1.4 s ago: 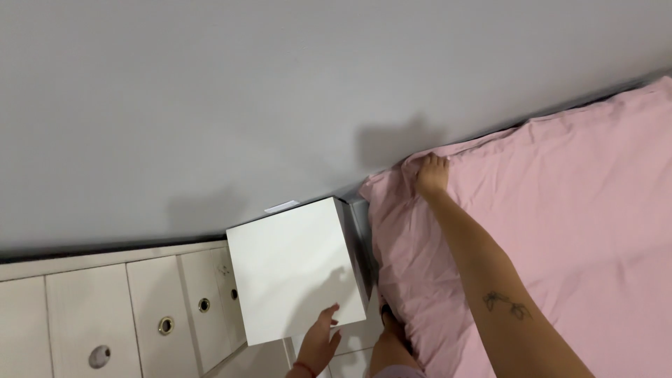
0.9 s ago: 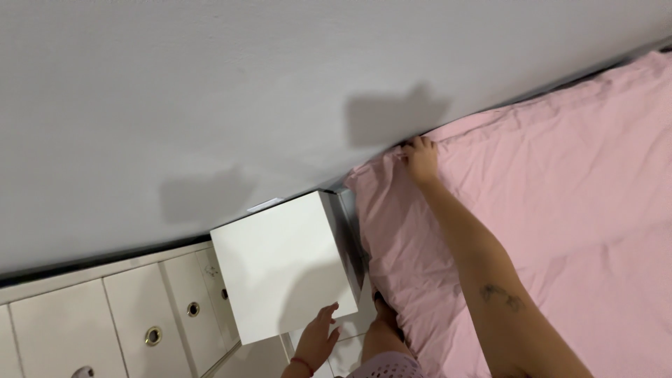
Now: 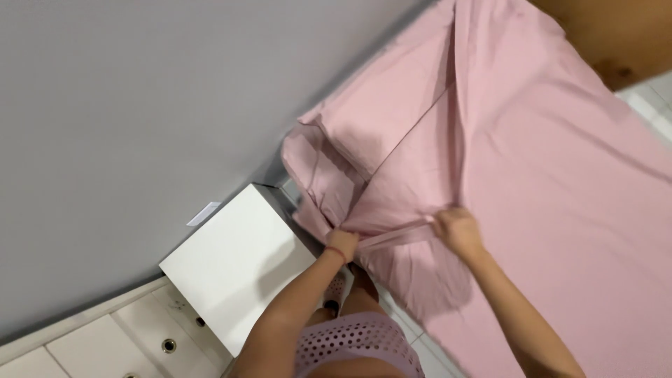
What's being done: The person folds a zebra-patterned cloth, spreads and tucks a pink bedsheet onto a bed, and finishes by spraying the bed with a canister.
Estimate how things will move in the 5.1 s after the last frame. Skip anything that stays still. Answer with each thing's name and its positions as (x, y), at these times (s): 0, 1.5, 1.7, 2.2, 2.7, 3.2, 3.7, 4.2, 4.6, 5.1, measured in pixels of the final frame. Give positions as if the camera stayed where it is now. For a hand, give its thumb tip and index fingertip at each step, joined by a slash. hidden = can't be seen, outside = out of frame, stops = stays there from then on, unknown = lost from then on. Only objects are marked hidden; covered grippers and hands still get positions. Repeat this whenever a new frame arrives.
pink flat bedsheet: (536, 205) (525, 199) (520, 206) (517, 207) (513, 213) (525, 215) (510, 196) (483, 178) (488, 179) (481, 180)
left hand: (353, 245)/(354, 242) (362, 185)/(358, 184) (373, 204)/(369, 197) (348, 205)/(347, 201) (354, 204)/(350, 195) (423, 251)/(421, 232) (384, 217)/(372, 197) (370, 199)/(371, 195) (386, 223)/(386, 217) (359, 205)/(357, 198)
right hand: (431, 223)/(434, 222) (498, 259)/(495, 258) (483, 260)/(479, 259) (496, 263)/(494, 262) (496, 267)/(495, 268) (468, 264)/(461, 268) (379, 196)/(380, 200) (392, 186)/(388, 182) (429, 198)/(426, 194) (383, 155)/(385, 151)

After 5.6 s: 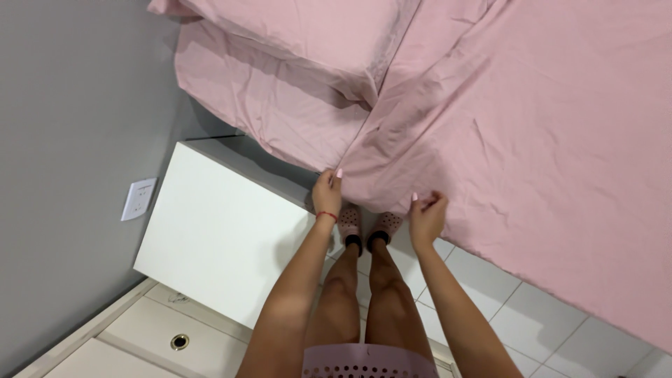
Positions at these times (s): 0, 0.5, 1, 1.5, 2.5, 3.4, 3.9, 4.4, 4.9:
pink flat bedsheet: (525, 147) (528, 155) (527, 156) (524, 161) (521, 162) (492, 158) outside stops
left hand: (340, 172)/(339, 174) (339, 172)/(339, 173) (342, 173)/(340, 175) (341, 170)/(338, 172) (344, 187)/(333, 178) (338, 186)/(331, 189) (357, 228)/(353, 221) outside/(513, 322) outside
right hand: (418, 196)/(434, 193) (414, 200)/(420, 203) (427, 207)/(432, 209) (422, 216)/(425, 217) (421, 231)/(422, 238) (400, 223)/(402, 229) (445, 268)/(440, 260) outside outside

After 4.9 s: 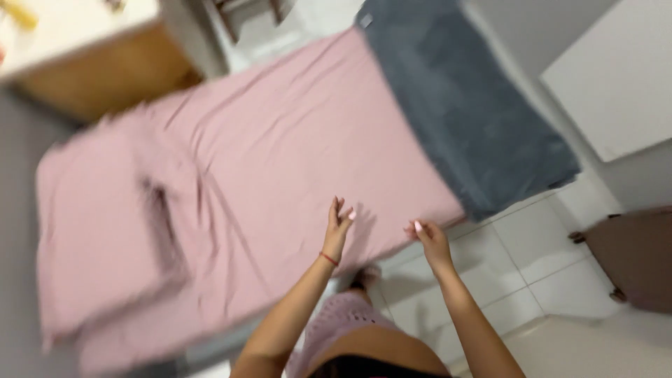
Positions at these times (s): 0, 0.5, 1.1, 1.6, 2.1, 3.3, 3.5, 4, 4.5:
left hand: (353, 215)/(335, 197) (547, 174)/(540, 147) outside outside outside outside outside outside outside
right hand: (417, 223)/(410, 220) (621, 221)/(604, 219) outside outside outside outside outside outside outside

